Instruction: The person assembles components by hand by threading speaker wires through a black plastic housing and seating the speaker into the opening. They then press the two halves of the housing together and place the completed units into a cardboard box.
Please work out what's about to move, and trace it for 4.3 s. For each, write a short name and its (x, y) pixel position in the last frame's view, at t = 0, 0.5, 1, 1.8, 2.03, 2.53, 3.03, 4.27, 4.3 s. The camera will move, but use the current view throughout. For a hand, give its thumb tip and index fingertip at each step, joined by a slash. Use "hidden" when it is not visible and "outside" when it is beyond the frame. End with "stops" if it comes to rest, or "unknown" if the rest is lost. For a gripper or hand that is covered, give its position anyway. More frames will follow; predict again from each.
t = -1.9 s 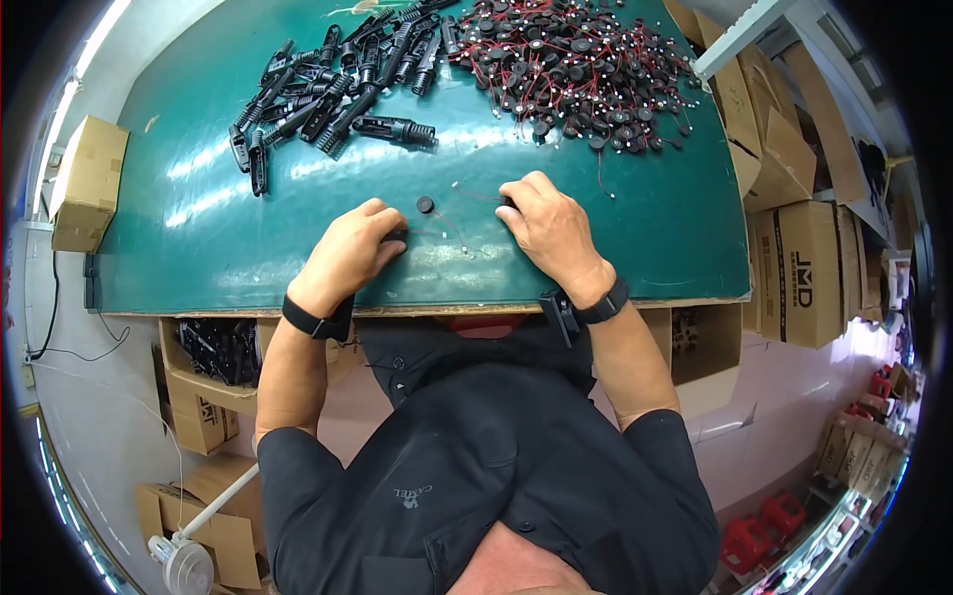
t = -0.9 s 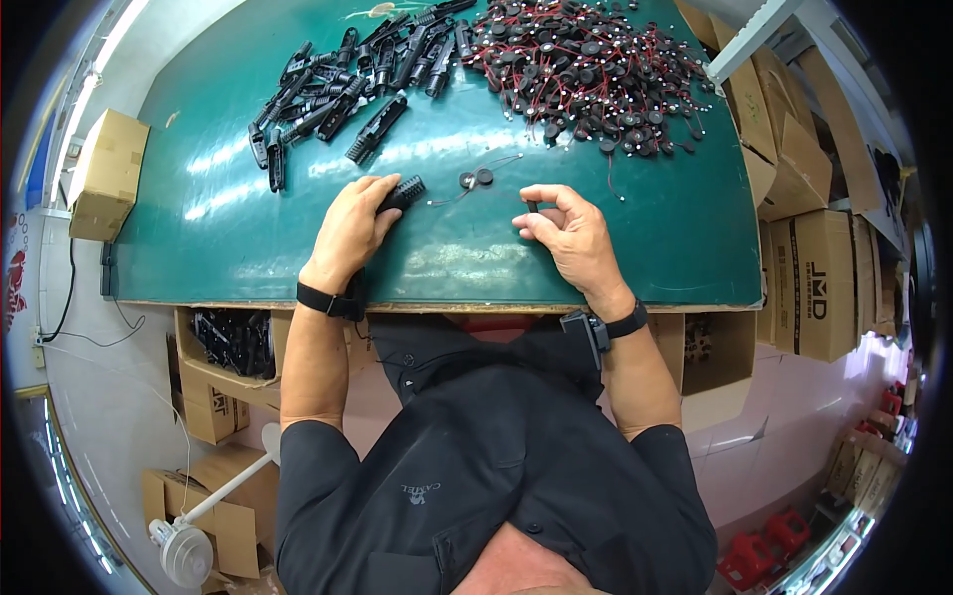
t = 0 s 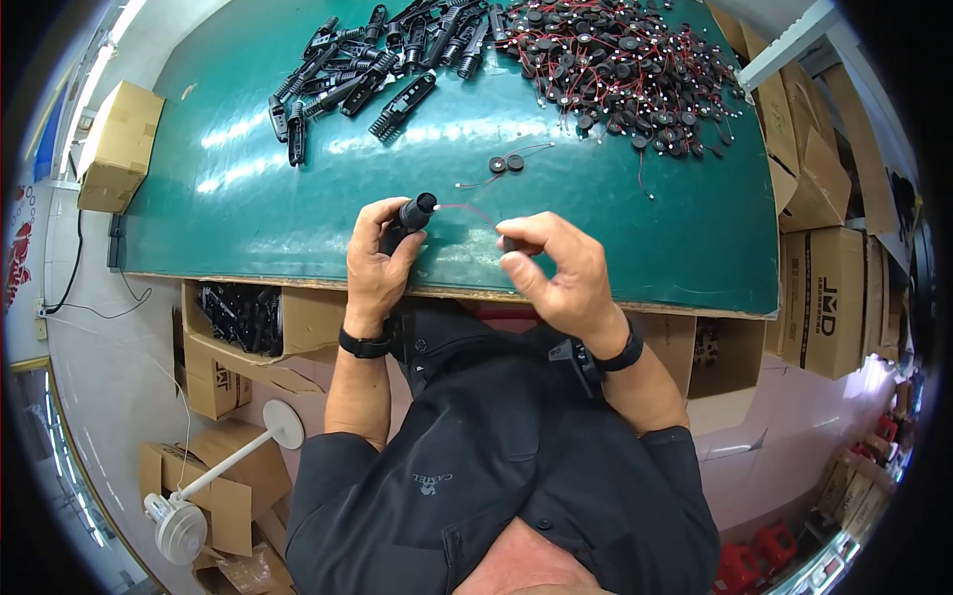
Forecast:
black plastic housing: (408, 220) (407, 233) (421, 238) (454, 241) (457, 242) (462, 244) (466, 247) (465, 257) (465, 257)
small round speaker with red wire: (509, 242) (468, 281) (466, 271) (497, 237) (499, 238) (504, 241) (507, 242) (502, 257) (503, 257)
left hand: (423, 238)/(407, 204) (422, 242)/(398, 212) (426, 245)/(407, 215) (444, 259)/(445, 224) (446, 261)/(448, 224) (450, 264)/(456, 228) (451, 264)/(460, 228) (449, 278)/(460, 239) (449, 278)/(460, 238)
right hand: (507, 253)/(506, 222) (465, 291)/(467, 261) (463, 282)/(464, 256) (489, 244)/(495, 228) (492, 247)/(497, 230) (499, 246)/(499, 231) (509, 252)/(506, 234) (502, 251)/(493, 245) (502, 250)/(493, 244)

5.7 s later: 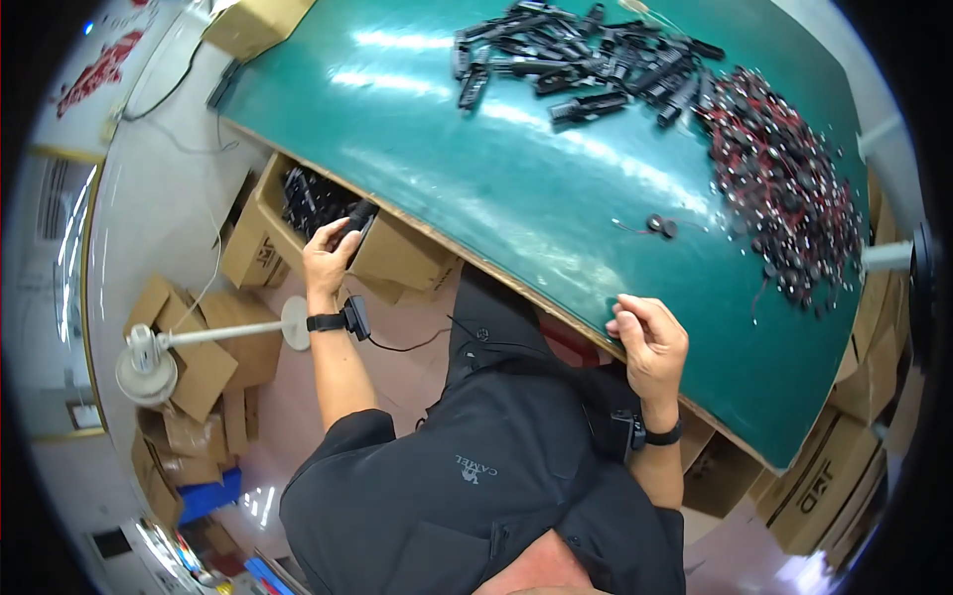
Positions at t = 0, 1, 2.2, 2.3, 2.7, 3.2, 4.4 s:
black plastic housing: (588, 107) (594, 105) (553, 188) (550, 190) (542, 209) (559, 238) (564, 267)
small round speaker with red wire: (654, 223) (653, 223) (674, 288) (674, 286) (687, 293) (690, 283) (617, 330)
left hand: (361, 234)/(353, 217) (567, 126)/(576, 95) (539, 203)/(547, 191) (539, 200)/(545, 187) (526, 214)/(535, 191) (537, 250)/(550, 219) (555, 281)/(552, 242)
right hand: (619, 313)/(616, 302) (656, 238)/(665, 218) (665, 292)/(675, 275) (663, 291)/(672, 273) (670, 284)/(681, 269) (671, 282)/(687, 267) (598, 326)/(629, 328)

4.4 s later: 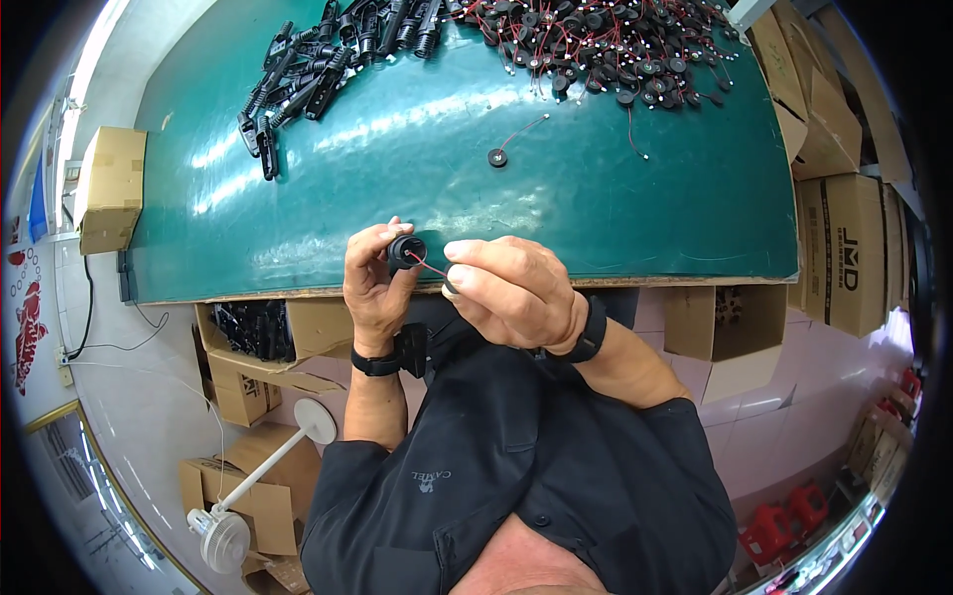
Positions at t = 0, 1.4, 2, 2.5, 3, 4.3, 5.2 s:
black plastic housing: (402, 251) (444, 244) (357, 205) (323, 236) (212, 317) hidden hidden
black plastic housing: (268, 149) (268, 149) (268, 149) (268, 149) (268, 149) (385, 204) (399, 230)
small round speaker with red wire: (453, 283) (486, 231) hidden hidden hidden hidden hidden
small round speaker with red wire: (497, 158) (497, 158) (497, 158) (497, 158) (497, 158) (507, 203) (468, 273)
left hand: (425, 262)/(389, 235) (441, 267)/(435, 228) (340, 218)/(352, 192) (316, 253)/(310, 229) (220, 301)/(200, 311) (375, 232)/(375, 190) (406, 235)/(394, 204)
right hand: (448, 287)/(460, 274) (488, 243)/(481, 219) (494, 250)/(487, 219) (492, 255)/(483, 229) (512, 233)/(503, 213) (508, 215)/(496, 200) (462, 289)/(463, 262)

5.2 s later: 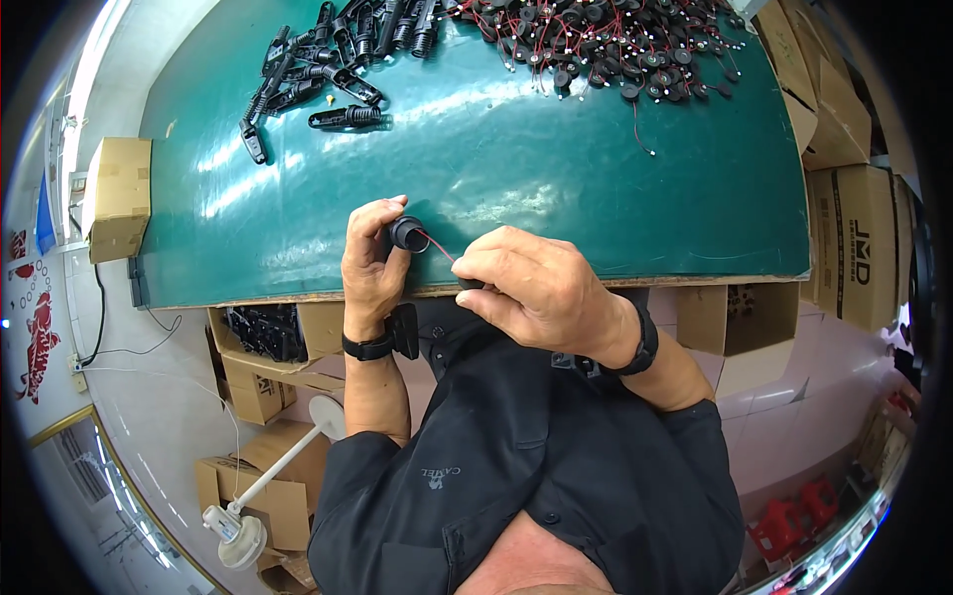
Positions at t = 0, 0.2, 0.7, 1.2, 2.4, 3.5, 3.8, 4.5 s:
black plastic housing: (404, 234) (406, 234) (414, 238) (418, 236) (441, 229) (451, 229) (451, 230) (459, 236)
small round speaker with red wire: (469, 281) (470, 288) (459, 267) (463, 249) (481, 223) (494, 219) (494, 219) (501, 229)
left hand: (411, 238)/(397, 208) (412, 238)/(398, 209) (414, 240)/(405, 214) (417, 241)/(410, 213) (423, 245)/(429, 209) (432, 246)/(439, 211) (432, 246)/(440, 211) (436, 252)/(444, 215)
right hand: (466, 295)/(464, 269) (464, 302)/(464, 274) (455, 284)/(454, 258) (455, 259)/(455, 236) (479, 236)/(475, 206) (495, 228)/(495, 208) (496, 227)/(496, 209) (499, 235)/(497, 218)

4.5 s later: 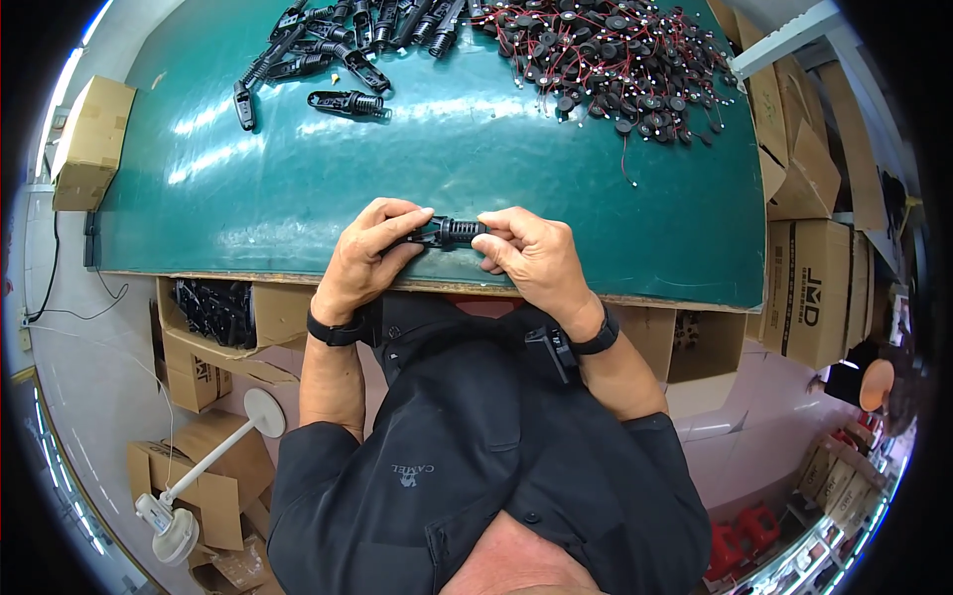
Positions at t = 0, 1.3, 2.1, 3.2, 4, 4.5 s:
black plastic housing: (442, 234) (400, 209) (171, 293) hidden hidden hidden
black plastic housing: (347, 103) (347, 103) (347, 103) (387, 207) (385, 202) (399, 211)
left hand: (414, 248)/(430, 212) (382, 217)/(397, 199) (183, 270)/(166, 273) (376, 223)/(380, 183) (371, 216)/(375, 181) (384, 223)/(387, 187)
right hand: (480, 238)/(479, 222) (468, 254)/(468, 227) (490, 242)/(487, 223) (542, 110)/(552, 107) (556, 124)/(564, 117) (573, 188)/(566, 167)

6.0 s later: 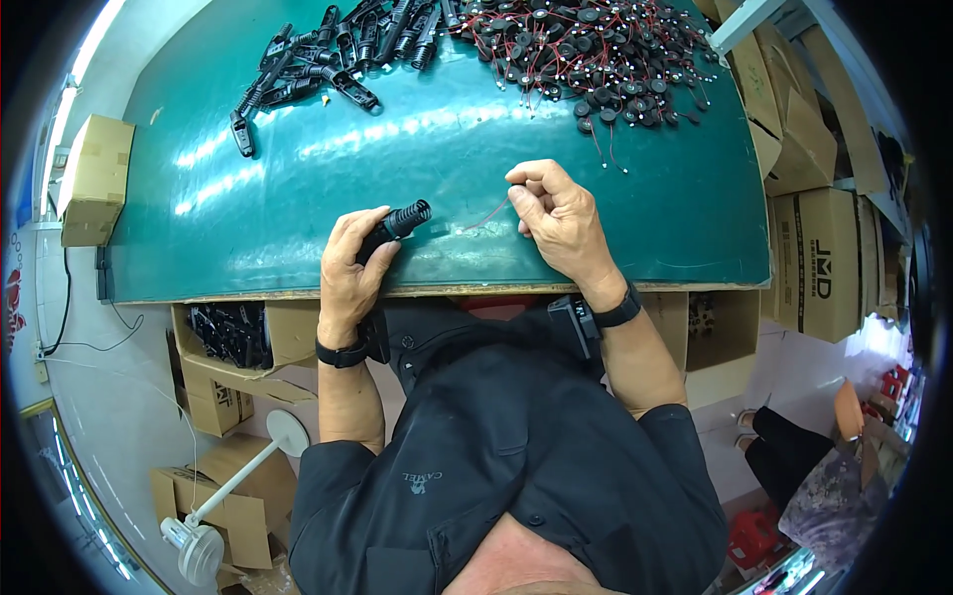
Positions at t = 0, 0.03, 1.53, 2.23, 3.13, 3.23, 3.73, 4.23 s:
black plastic housing: (393, 228) (395, 227) (393, 239) (400, 239) (433, 241) (433, 243) (432, 245) (425, 250)
small round speaker with red wire: (520, 184) (522, 183) (477, 244) (449, 240) (475, 229) (475, 231) (471, 238) (471, 243)
left hand: (396, 245)/(387, 208) (396, 245)/(387, 208) (402, 254)/(384, 218) (404, 256)/(388, 220) (421, 266)/(417, 225) (422, 266)/(418, 226) (420, 268)/(419, 229) (413, 267)/(408, 232)
right hand: (508, 198)/(505, 180) (511, 196)/(508, 178) (474, 262)/(484, 255) (452, 255)/(449, 241) (476, 241)/(468, 214) (477, 243)/(469, 217) (474, 247)/(466, 225) (474, 248)/(469, 226)

